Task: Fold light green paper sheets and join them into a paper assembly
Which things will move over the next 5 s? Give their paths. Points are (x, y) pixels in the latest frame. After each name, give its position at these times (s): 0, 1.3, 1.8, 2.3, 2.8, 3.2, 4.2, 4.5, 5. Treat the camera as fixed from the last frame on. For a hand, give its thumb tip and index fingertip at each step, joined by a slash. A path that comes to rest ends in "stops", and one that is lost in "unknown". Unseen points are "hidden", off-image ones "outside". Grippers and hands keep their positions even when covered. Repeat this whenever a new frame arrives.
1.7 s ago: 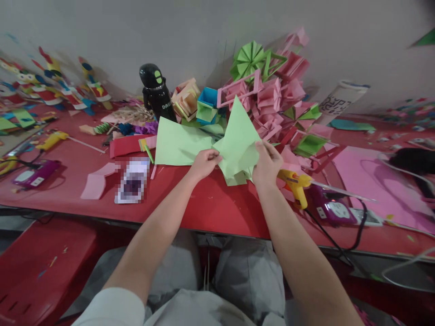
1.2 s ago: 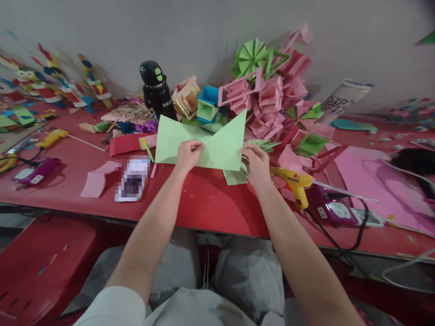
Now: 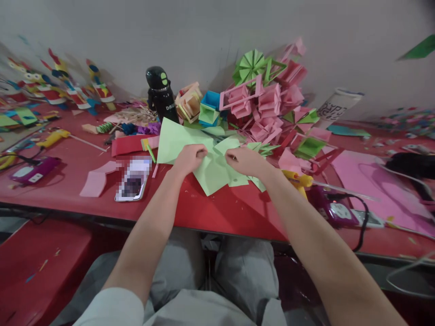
pointed light green paper piece: (214, 169) (221, 151) (220, 172) (224, 191) (217, 175) (212, 167) (223, 182) (228, 187) (229, 187)
left hand: (205, 154)/(207, 158) (215, 144)/(206, 138) (221, 155)/(216, 152) (228, 159)/(221, 154) (211, 146)/(204, 142) (206, 144)/(199, 141) (217, 149)/(210, 140) (221, 164)/(222, 163) (211, 162)/(212, 163)
right hand: (229, 158)/(230, 165) (232, 152)/(236, 159) (226, 159)/(229, 163) (224, 165)/(227, 170) (229, 166)/(233, 171) (236, 170)/(241, 174) (225, 164)/(227, 168) (227, 169)/(226, 172) (228, 171)/(228, 174)

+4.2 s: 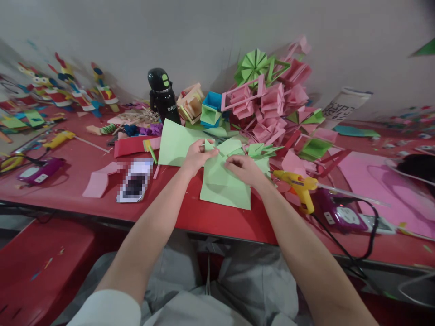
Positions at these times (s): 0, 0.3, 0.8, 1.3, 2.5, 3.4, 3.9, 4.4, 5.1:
pointed light green paper piece: (224, 184) (228, 189) (230, 189) (233, 190) (231, 185) (225, 180) (222, 162) (228, 160) (222, 148)
left hand: (218, 150)/(211, 142) (222, 166)/(223, 165) (212, 163)/(213, 164) (207, 155)/(210, 151) (208, 156)/(208, 157) (212, 145)/(204, 153) (195, 145)/(195, 142) (214, 152)/(213, 153) (210, 143)/(206, 143)
right hand: (226, 165)/(228, 170) (227, 171)/(227, 174) (229, 172)/(229, 176) (234, 171)/(235, 174) (233, 168)/(233, 172) (229, 165)/(233, 170) (238, 152)/(241, 156) (239, 148)/(239, 147) (229, 157)/(235, 161)

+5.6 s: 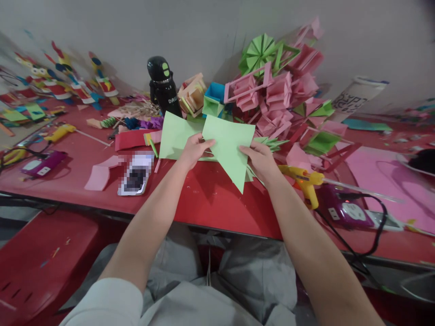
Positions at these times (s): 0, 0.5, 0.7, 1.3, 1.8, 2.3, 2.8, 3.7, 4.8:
pointed light green paper piece: (230, 146) (233, 152) (238, 154) (241, 166) (235, 133) (234, 145) (227, 175) (225, 146) (237, 148)
left hand: (216, 141)/(214, 139) (213, 142)/(212, 141) (210, 147)/(215, 143) (226, 158)/(224, 157) (217, 139)/(217, 140) (225, 148)/(227, 149) (223, 154)/(223, 154) (220, 150)/(213, 151) (219, 154)/(223, 134)
right hand: (238, 147)/(236, 146) (243, 146)/(243, 144) (246, 145)/(243, 141) (242, 149)/(237, 150) (278, 124)/(247, 138) (249, 134)/(251, 138) (232, 151)/(234, 148) (230, 157)/(230, 150) (232, 153)/(237, 151)

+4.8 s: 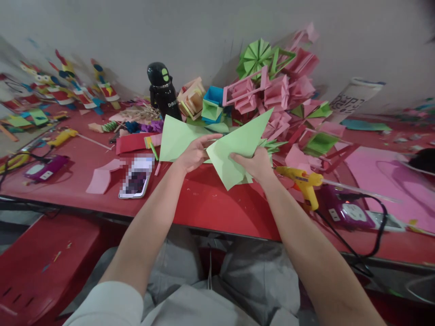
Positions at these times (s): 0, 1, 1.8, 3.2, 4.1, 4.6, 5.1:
pointed light green paper piece: (236, 150) (239, 149) (222, 137) (222, 170) (229, 147) (236, 158) (226, 165)
left hand: (217, 156)/(222, 137) (218, 141)/(215, 142) (209, 135)/(206, 137) (225, 155)/(224, 155) (212, 142)/(211, 140) (205, 136)/(209, 144) (219, 164)/(219, 159)

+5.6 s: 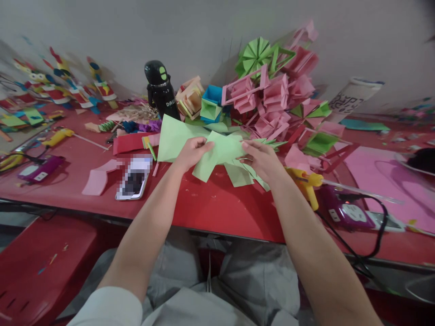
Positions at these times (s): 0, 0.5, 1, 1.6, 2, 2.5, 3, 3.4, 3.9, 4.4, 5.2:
pointed light green paper piece: (223, 151) (231, 152) (234, 156) (234, 148) (237, 151) (235, 153) (237, 152) (235, 151) (236, 152) (235, 152) (235, 157)
left hand: (216, 144)/(208, 152) (220, 139)/(220, 145) (225, 139)/(219, 153) (203, 116)/(225, 129) (225, 132)/(226, 146) (227, 135)/(218, 151) (229, 137)/(217, 151) (226, 137)/(216, 151) (227, 136)/(221, 150) (225, 138)/(223, 148) (226, 138)/(225, 148)
right hand: (240, 145)/(239, 146) (235, 148)/(236, 148) (230, 154)/(232, 151) (242, 141)/(243, 138) (240, 146)/(241, 147) (233, 150)/(235, 153) (234, 151)/(232, 150) (235, 147)/(232, 152) (239, 146)/(238, 148) stops

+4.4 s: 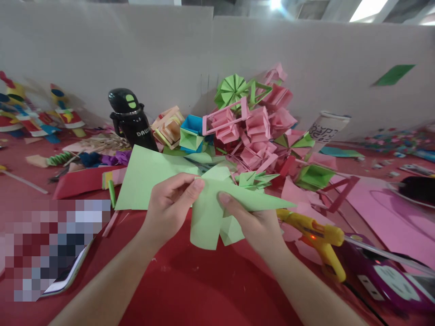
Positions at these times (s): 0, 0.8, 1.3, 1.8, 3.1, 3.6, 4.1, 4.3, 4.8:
pointed light green paper piece: (217, 202) (218, 208) (216, 208) (217, 207) (231, 186) (235, 181) (235, 177) (236, 173) (212, 214)
right hand: (221, 195)/(219, 196) (222, 192)/(222, 194) (220, 193)/(220, 192) (221, 192)/(220, 190) (239, 177)/(233, 176) (243, 174)/(238, 175) (249, 174)/(244, 166) (249, 174)/(242, 166) (220, 198)/(218, 195)

